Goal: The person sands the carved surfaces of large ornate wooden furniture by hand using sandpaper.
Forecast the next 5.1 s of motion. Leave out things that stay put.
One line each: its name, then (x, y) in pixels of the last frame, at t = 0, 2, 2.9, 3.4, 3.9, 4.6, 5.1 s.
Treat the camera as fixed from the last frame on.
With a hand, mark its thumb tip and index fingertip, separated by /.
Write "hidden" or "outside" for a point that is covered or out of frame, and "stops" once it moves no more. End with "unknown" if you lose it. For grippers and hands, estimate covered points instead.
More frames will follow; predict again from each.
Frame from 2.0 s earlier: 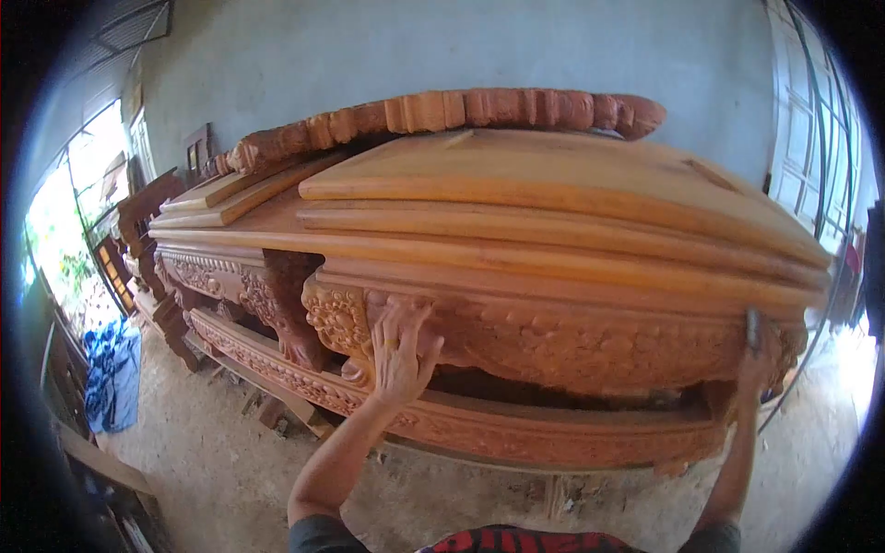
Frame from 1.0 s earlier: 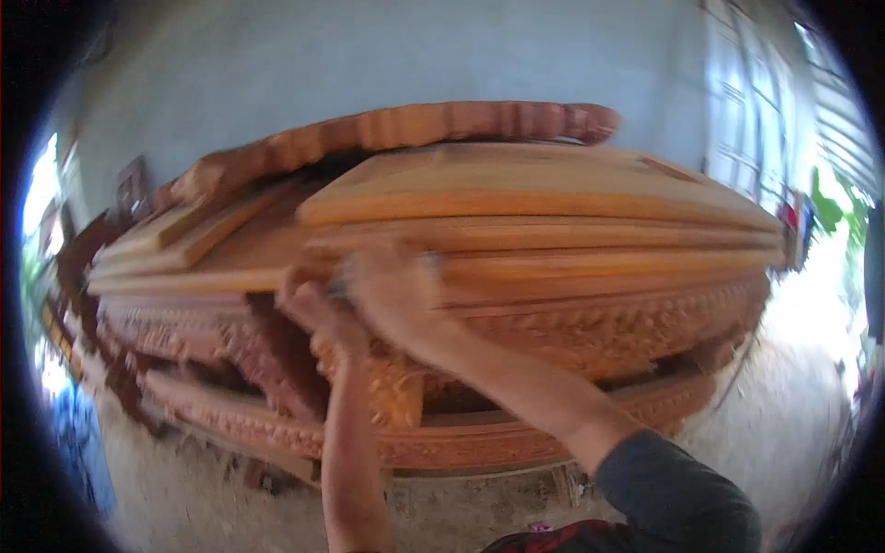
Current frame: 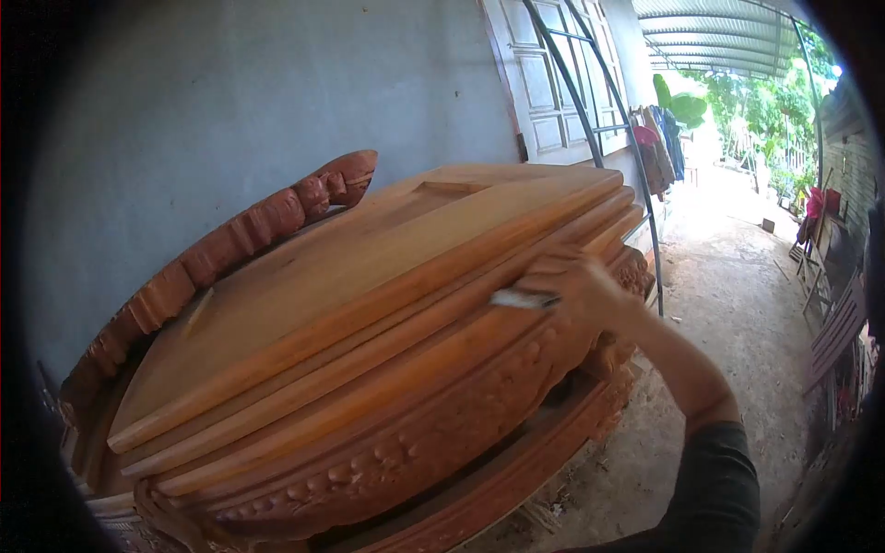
gray folded sandpaper pad: (523, 297) hidden (647, 171) (638, 193) (625, 220) (629, 251) (635, 256)
left hand: (154, 494)/(141, 481) (376, 400)/(349, 375) (700, 298)/(686, 277) unknown
right hand: (546, 306)/(522, 285) (287, 405)/(282, 384) (654, 180)/(656, 181) unknown

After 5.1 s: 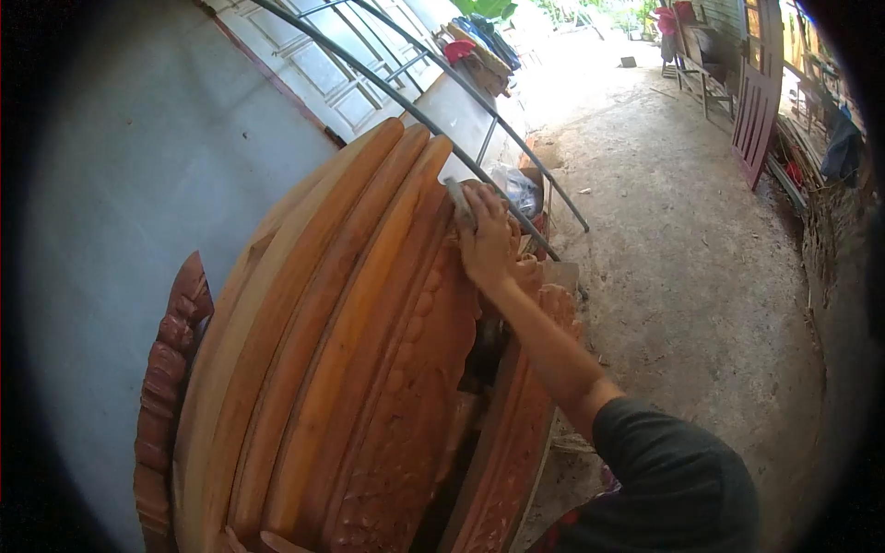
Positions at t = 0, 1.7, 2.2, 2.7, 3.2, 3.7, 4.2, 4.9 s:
gray folded sandpaper pad: (458, 198) hidden hidden (522, 268) (523, 295) (341, 186) outside hidden

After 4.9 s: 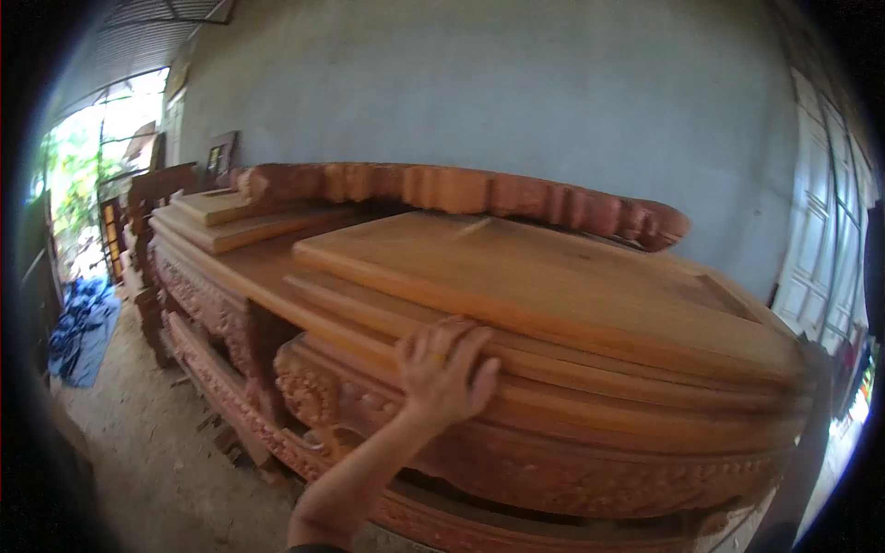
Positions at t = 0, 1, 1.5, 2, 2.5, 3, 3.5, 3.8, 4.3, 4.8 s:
gray folded sandpaper pad: hidden (330, 243) (612, 331) (831, 371) (735, 403) (324, 345) (375, 427) (319, 435) (333, 482) (359, 441)
left hand: (490, 358)/(482, 331) (502, 382)/(491, 346) (489, 369)/(483, 338) (498, 373)/(492, 345) (493, 389)/(487, 348) (420, 500)/(408, 472) outside outside outside (340, 499)/(349, 487)
right hand: (808, 351)/(815, 347) (312, 254)/(338, 237) (614, 357)/(610, 314) (846, 372)/(862, 356) (737, 411)/(755, 386) (342, 348)/(319, 317) (399, 435)/(354, 412) (326, 434)/(302, 415) (342, 484)/(324, 468) (367, 443)/(378, 439)

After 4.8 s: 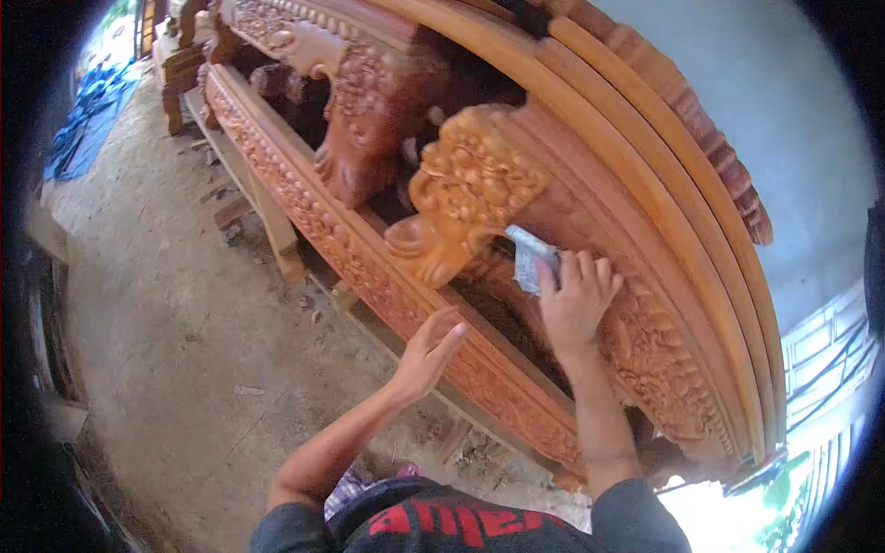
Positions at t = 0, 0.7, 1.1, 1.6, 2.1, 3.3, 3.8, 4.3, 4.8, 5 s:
gray folded sandpaper pad: (532, 260) (600, 275) (621, 308) (622, 335) (596, 294) (641, 402) (579, 358) (511, 337) (450, 315) (521, 383)
left hand: (462, 329)/(455, 312) (629, 292)/(622, 247) (640, 321)/(634, 274) (645, 360)/(659, 327) (613, 291)/(581, 263) (618, 383)/(625, 362) (555, 336)/(549, 311) (557, 387)/(553, 372) (501, 312)/(486, 304) (563, 384)/(550, 374)
right hand: (546, 267)/(561, 266) (708, 301)/(722, 276) (760, 278)/(764, 259) (759, 279)/(763, 259) (757, 280)/(764, 260) (748, 282)/(761, 261) stops

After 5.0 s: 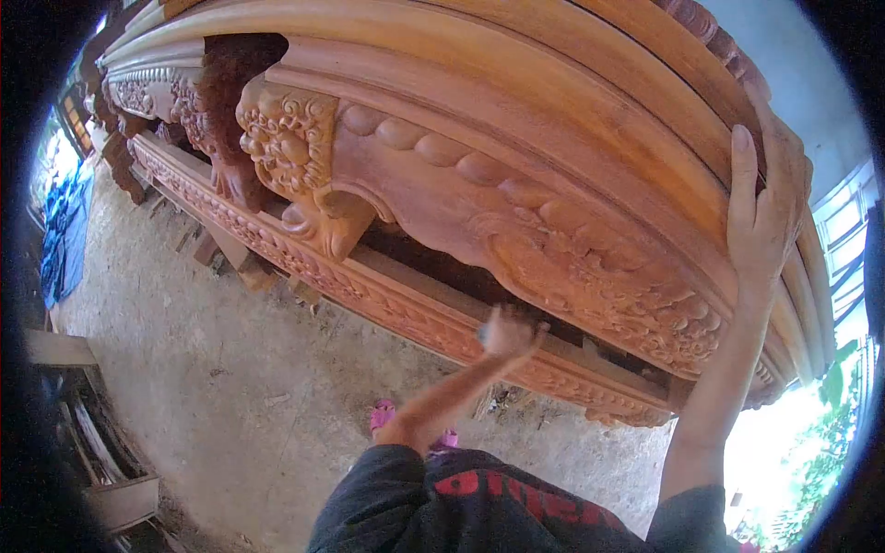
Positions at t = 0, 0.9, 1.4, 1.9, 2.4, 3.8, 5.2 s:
gray folded sandpaper pad: (485, 333) (417, 295) (548, 352) (636, 392) hidden (539, 377) (630, 492)
left hand: (536, 324)/(521, 313) (473, 285)/(457, 274) (594, 349)/(578, 339) (666, 392)/(659, 380) (641, 387)/(636, 366) (560, 365)/(553, 349) (636, 484)/(633, 477)
right hand: (740, 133)/(751, 94) (726, 343)/(752, 320) (598, 467)/(598, 461) (588, 504)/(589, 501) (543, 496)/(545, 493) (534, 367)/(550, 361) (639, 500)/(641, 500)

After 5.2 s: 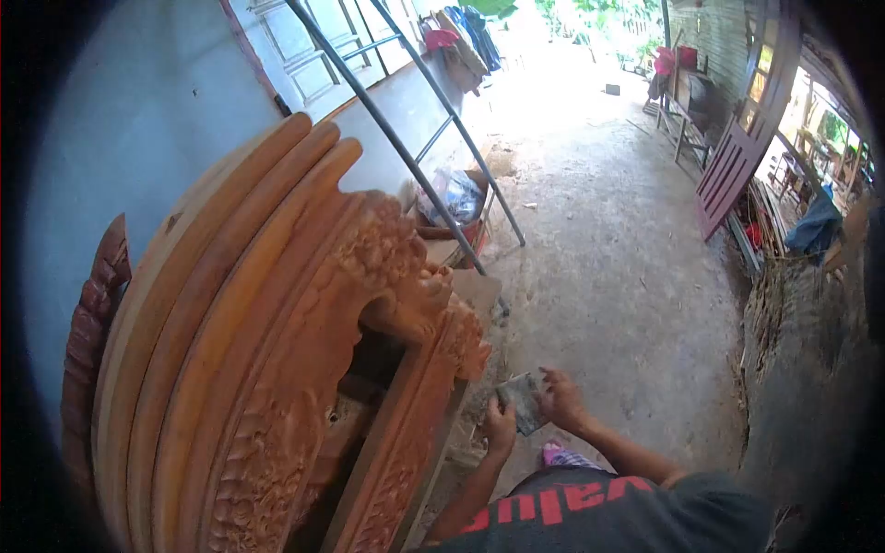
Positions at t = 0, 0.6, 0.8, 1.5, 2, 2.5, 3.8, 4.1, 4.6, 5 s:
gray folded sandpaper pad: (521, 402) (580, 282) (548, 241) (357, 179) (252, 194) (248, 196) (327, 124) (261, 142) (205, 165) (218, 164)
left hand: (510, 397)/(506, 392) (586, 297)/(581, 283) (550, 248)/(547, 248) (404, 178)/(399, 176) (366, 176)/(358, 180) (362, 187)/(353, 190) (372, 182)/(366, 181) (351, 134)/(346, 130) (331, 140)/(329, 142) (331, 139)/(330, 141)
right hand: (531, 394)/(539, 378) (586, 281)/(576, 290) (552, 234)/(550, 249) (377, 191)/(359, 176) (259, 205)/(246, 196) (257, 205)/(242, 198) (346, 134)/(315, 119) (267, 147)/(249, 136) (207, 164)/(202, 166) (220, 163)/(212, 163)

